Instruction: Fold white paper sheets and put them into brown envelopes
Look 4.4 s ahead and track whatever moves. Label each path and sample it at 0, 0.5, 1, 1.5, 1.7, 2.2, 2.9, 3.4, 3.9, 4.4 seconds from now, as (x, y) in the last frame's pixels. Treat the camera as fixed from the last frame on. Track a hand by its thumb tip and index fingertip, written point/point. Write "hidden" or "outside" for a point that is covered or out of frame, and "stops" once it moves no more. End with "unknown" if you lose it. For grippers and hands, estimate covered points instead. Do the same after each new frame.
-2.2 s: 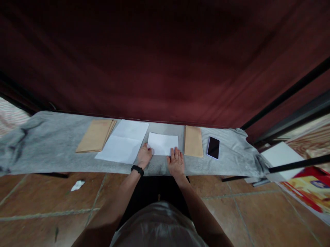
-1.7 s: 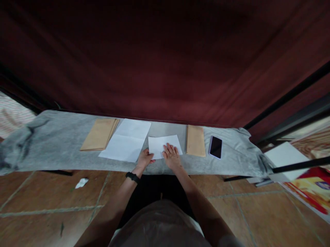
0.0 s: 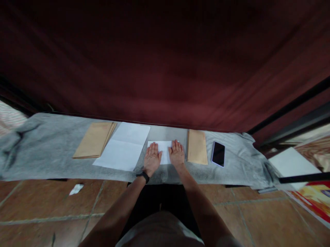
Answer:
folded white paper sheet: (164, 152) (164, 151) (163, 152) (164, 152) (164, 152) (164, 153) (164, 155) (165, 149) (167, 148) (166, 166)
left hand: (161, 153)/(157, 145) (166, 151)/(164, 143) (159, 154)/(155, 146) (159, 156)/(154, 147) (159, 157)/(154, 148) (156, 159)/(151, 150) (156, 164)/(154, 159) (153, 159)/(151, 155) (155, 159)/(151, 157) (153, 167)/(156, 162)
right hand: (170, 148)/(173, 141) (172, 148)/(176, 142) (172, 148)/(176, 142) (166, 159)/(169, 150) (171, 162)/(175, 153) (173, 164)/(178, 155) (170, 170)/(167, 159) (176, 156)/(173, 157) unknown

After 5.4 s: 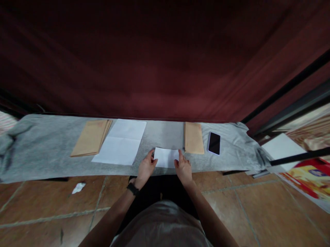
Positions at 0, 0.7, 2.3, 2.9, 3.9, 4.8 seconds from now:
folded white paper sheet: (167, 158) (165, 156) (166, 152) (164, 153) (161, 155) (161, 155)
left hand: (157, 160)/(155, 151) (158, 159)/(159, 153) (157, 156)/(152, 144) (155, 153)/(157, 144) (151, 163)/(151, 153) (86, 153)/(68, 154)
right hand: (177, 160)/(179, 151) (165, 162)/(167, 153) (175, 154)/(175, 148) (169, 155)/(167, 148) (166, 157)/(170, 147) unknown

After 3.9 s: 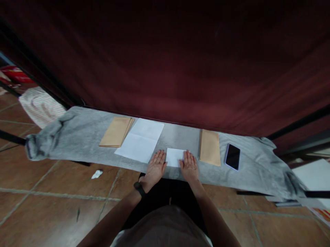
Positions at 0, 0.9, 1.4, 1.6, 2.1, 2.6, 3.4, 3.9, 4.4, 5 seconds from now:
brown envelope: (115, 132) (111, 132) (129, 141) (137, 144) (149, 144) stops
left hand: (166, 164)/(166, 154) (111, 144)/(98, 143) unknown

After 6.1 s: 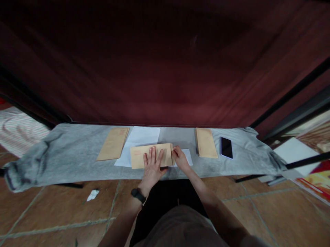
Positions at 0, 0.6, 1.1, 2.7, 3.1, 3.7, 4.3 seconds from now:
brown envelope: (151, 156) (159, 159) (161, 161) (168, 171) (167, 167) (151, 164) (149, 164)
left hand: (166, 168)/(162, 151) (169, 172)/(168, 149) (171, 173)/(171, 152) (173, 182)/(182, 164) (173, 177)/(179, 158) (160, 170)/(159, 150) (159, 169)/(157, 150)
right hand: (173, 153)/(172, 152) (179, 157)/(178, 156) (180, 163)/(177, 162) unknown

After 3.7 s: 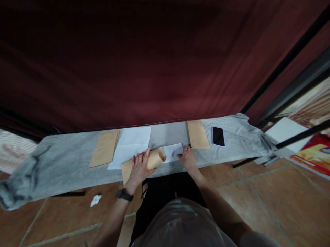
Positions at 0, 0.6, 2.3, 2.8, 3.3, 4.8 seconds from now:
folded white paper sheet: (173, 152) (178, 146) (171, 153) (173, 152) (174, 153) hidden
brown envelope: (143, 163) (141, 164) (153, 163) (155, 162) (156, 161) (161, 148)
left hand: (153, 168)/(148, 149) (152, 167)/(146, 149) (164, 170)/(160, 149) (165, 169)/(161, 149) (166, 169)/(164, 149) (169, 157)/(166, 158)
right hand: (179, 155)/(184, 147) (186, 148)/(185, 146) (170, 159)/(169, 162) (173, 158)/(174, 152) (173, 159)/(172, 158) (175, 153)/(173, 151)

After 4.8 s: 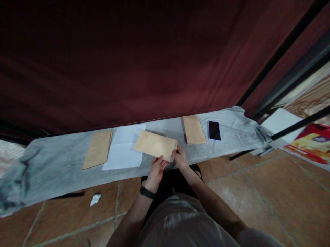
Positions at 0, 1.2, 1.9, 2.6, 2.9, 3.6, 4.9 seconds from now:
brown envelope: (156, 145) (159, 140) (160, 137) (159, 140) (159, 140) (158, 141) (158, 142)
left hand: (164, 155)/(162, 155) (164, 154)/(161, 150) (159, 151)/(157, 145) (168, 147)/(169, 141) (168, 142)/(168, 136) (164, 138)/(164, 132) (169, 165)/(170, 156)
right hand: (171, 151)/(169, 148) (170, 151)/(169, 149) (175, 149)/(176, 145) (173, 155)/(168, 152) (174, 155)/(169, 153) (174, 154)/(169, 154) (165, 152)/(161, 149)

